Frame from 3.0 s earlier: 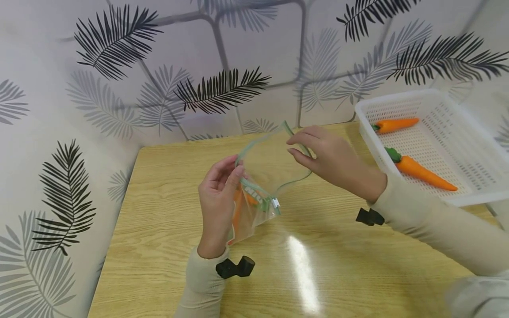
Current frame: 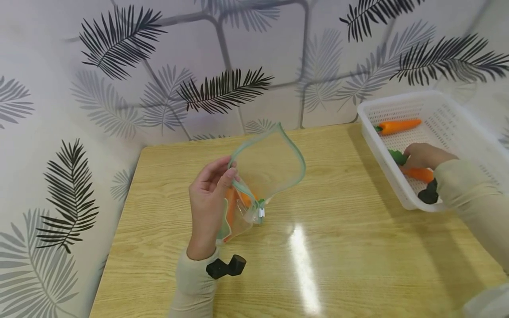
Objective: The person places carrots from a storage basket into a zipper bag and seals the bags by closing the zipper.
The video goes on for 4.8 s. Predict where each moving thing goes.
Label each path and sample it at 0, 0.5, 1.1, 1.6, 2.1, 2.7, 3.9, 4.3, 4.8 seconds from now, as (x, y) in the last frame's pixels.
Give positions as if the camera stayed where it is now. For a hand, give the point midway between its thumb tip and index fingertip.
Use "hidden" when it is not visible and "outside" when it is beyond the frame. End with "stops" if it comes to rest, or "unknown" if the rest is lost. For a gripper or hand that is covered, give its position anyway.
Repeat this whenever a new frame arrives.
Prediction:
orange carrot with green leaves: hidden hidden (424, 162) (415, 144) (407, 117) (385, 102) (312, 178) (308, 185) (302, 188)

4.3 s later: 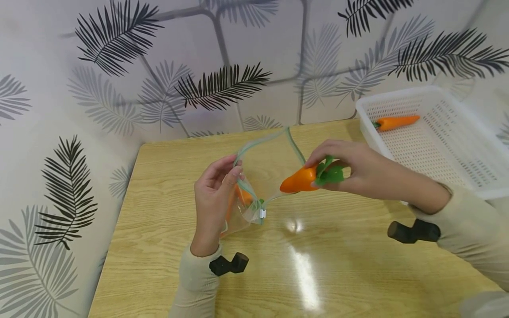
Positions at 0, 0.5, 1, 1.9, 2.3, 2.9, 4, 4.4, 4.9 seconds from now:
orange carrot with green leaves: (305, 179) (299, 183) (267, 187) stops
right hand: (310, 176) (305, 180) (305, 181) (349, 130) (379, 107) (386, 115) (371, 131) (372, 135) (377, 132)

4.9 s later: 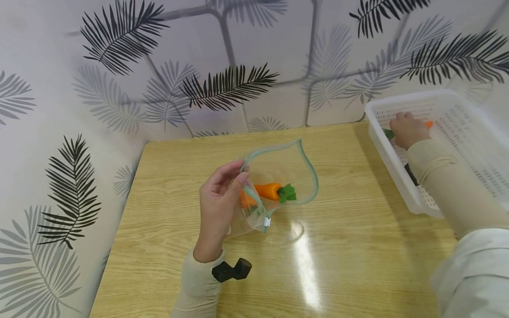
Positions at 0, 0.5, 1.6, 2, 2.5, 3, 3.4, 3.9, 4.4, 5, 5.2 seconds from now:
orange carrot with green leaves: (407, 130) (403, 117) (381, 106) (378, 116) hidden (343, 165) (313, 189) (293, 203) (283, 206) (271, 205) (258, 200)
right hand: (386, 135) (394, 123) (371, 106) (367, 108) (374, 118) (352, 152) (321, 179) (301, 193) (290, 201) (288, 197) (293, 190)

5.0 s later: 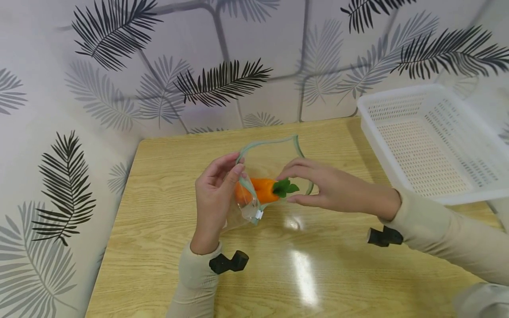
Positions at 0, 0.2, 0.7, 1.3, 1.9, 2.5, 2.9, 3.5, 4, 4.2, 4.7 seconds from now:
clear zipper bag with green seal: (265, 178) (265, 179) (266, 181) (269, 182) (274, 179) (284, 168) (287, 166) (286, 162) (285, 164) (286, 163) (289, 160)
orange carrot with green leaves: (262, 184) (263, 185) (267, 188) (274, 189) (281, 190) (279, 186) (285, 189) (286, 186) (285, 189) (285, 189) (285, 184)
orange carrot with green leaves: (265, 192) (252, 189) (245, 192) (256, 188) (264, 184) (294, 189) (302, 194) (302, 193) (301, 201) (301, 200) (301, 195)
left hand: (243, 161) (243, 162) (242, 161) (245, 152) (243, 143) (243, 170) (235, 160) (221, 144) (216, 140) (218, 140) (223, 141)
right hand: (282, 189) (287, 182) (308, 142) (307, 142) (318, 131) (333, 114) (343, 112) (356, 108) (357, 112) stops

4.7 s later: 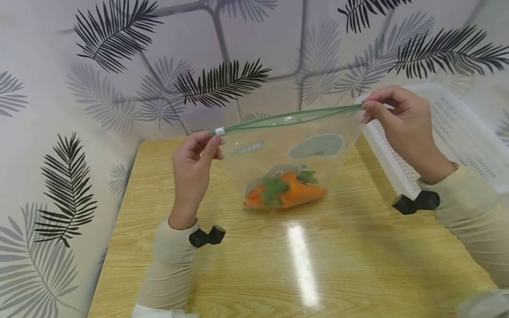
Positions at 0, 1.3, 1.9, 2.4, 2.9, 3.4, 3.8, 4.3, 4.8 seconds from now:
clear zipper bag with green seal: (288, 159) (289, 165) (293, 169) (292, 169) (291, 168) (290, 164) (286, 160) (283, 156) (282, 155)
orange carrot with green leaves: (285, 182) (275, 181) (278, 183) (278, 184) (277, 184) (277, 183) (275, 182) (274, 180) (274, 177)
left hand: (223, 140) (242, 141) (247, 144) (248, 147) (244, 145) (237, 141) (228, 138) (219, 136) (222, 134)
right hand: (357, 109) (257, 129) (253, 140) (255, 142) (268, 139) (301, 131) (328, 120) (354, 111) (353, 117)

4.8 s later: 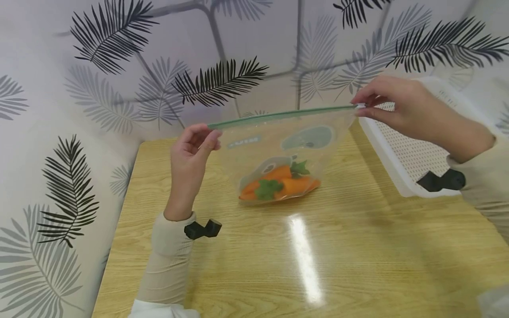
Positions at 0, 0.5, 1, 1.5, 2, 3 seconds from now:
clear zipper bag with green seal: (281, 155) (281, 150) (279, 126) (282, 95) (287, 99) hidden
orange carrot with green leaves: (274, 177) (274, 175) (275, 152) (279, 124) (276, 117) hidden
orange carrot with green leaves: (294, 186) (295, 186) (294, 162) (295, 134) (295, 127) hidden
left hand: (220, 136) (219, 126) (217, 99) (230, 68) (237, 81) unknown
right hand: (351, 114) (347, 108) (338, 82) (336, 55) (342, 72) unknown

